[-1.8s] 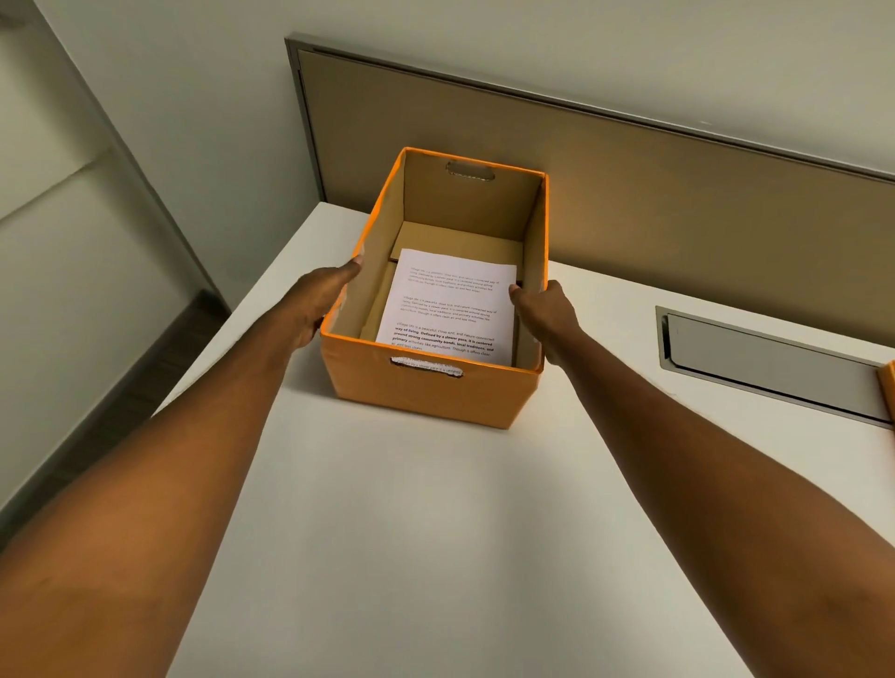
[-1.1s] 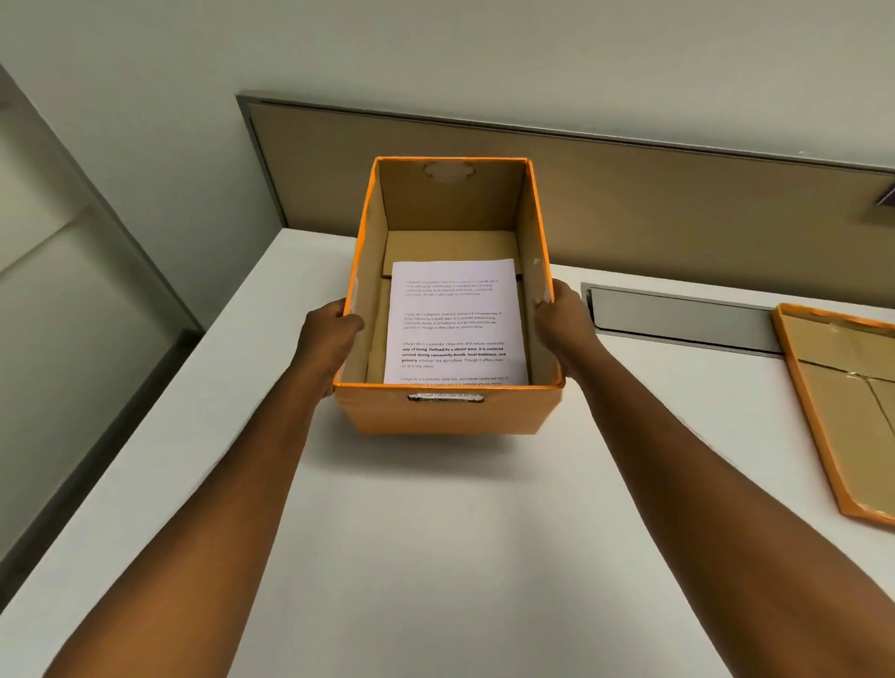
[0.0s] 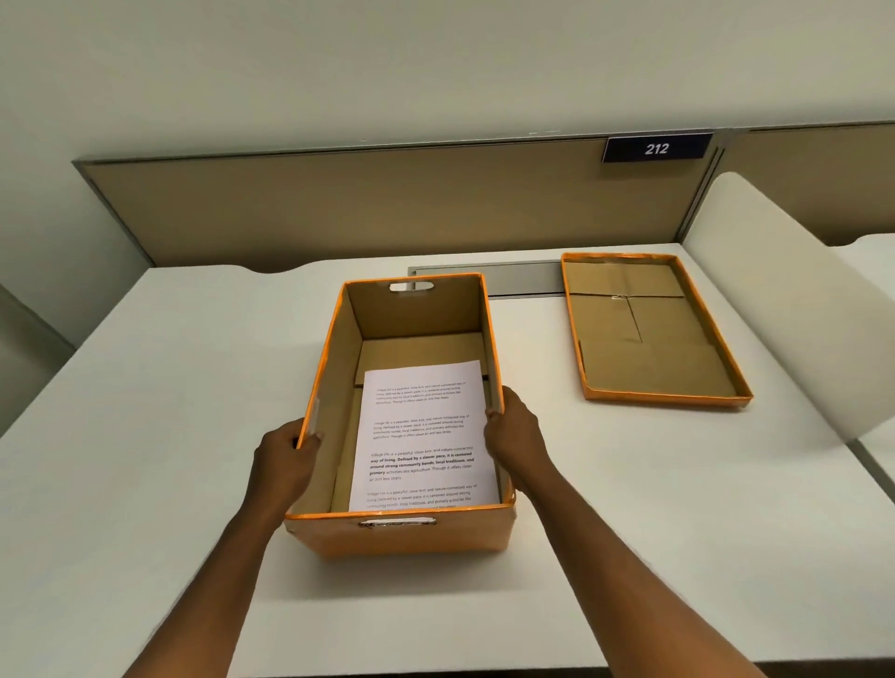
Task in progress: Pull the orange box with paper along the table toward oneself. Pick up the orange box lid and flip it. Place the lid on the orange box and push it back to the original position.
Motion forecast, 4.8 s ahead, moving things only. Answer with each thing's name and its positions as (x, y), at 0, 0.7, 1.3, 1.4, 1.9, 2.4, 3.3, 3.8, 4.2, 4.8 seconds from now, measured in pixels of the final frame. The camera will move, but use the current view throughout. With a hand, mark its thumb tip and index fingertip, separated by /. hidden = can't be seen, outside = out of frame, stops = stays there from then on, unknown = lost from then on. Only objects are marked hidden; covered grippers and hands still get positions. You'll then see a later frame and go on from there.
orange box with paper inside: (408, 417) (371, 405) stops
orange box lid: (646, 327) (646, 327) (628, 339) (626, 343) (624, 348) (633, 322) (544, 242) (450, 327) (422, 378) (422, 400)
left hand: (318, 432)/(320, 446) (547, 339)/(530, 336) (605, 349)/(585, 362) (604, 351)/(578, 361) (576, 361)/(584, 360) (571, 351)/(574, 343) (599, 275)/(568, 260) (413, 325)/(401, 320) (359, 365)/(339, 355) (327, 393)/(319, 377)
right hand: (496, 415)/(487, 400) (575, 364)/(589, 367) (708, 348)/(735, 359) (714, 348)/(740, 360) (723, 367)/(730, 367) (760, 349)/(759, 332) (614, 321)/(639, 273) (573, 355)/(567, 388) (519, 404)/(520, 440) (487, 427)/(493, 459)

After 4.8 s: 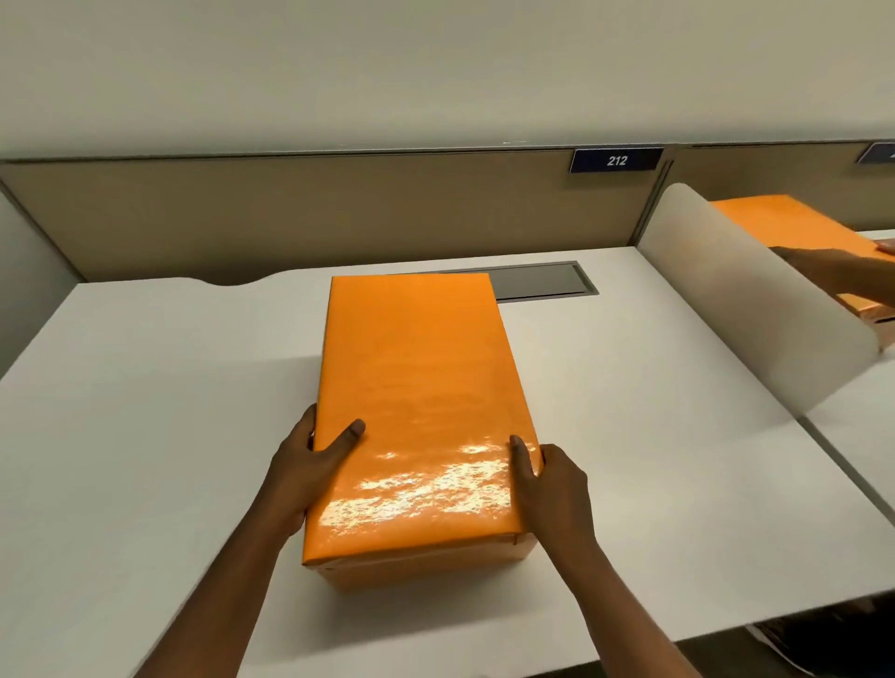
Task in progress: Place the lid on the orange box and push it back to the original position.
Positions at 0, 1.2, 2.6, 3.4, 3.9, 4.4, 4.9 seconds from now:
orange box with paper inside: (424, 566) (424, 566) (424, 566) (440, 559) (247, 467) (109, 398) (91, 406)
orange box lid: (420, 412) (419, 410) (424, 410) (426, 411) (229, 331) (86, 278) (75, 289)
left hand: (356, 418)/(333, 399) (349, 345)/(325, 325) (335, 397)/(311, 396) (322, 506)/(307, 468) (109, 412)/(98, 380) outside outside
right hand: (518, 438)/(523, 468) (463, 350)/(488, 320) (516, 379)/(519, 368) (541, 437)/(526, 418) (336, 355)/(331, 341) (174, 291)/(189, 292) (155, 308)/(180, 298)

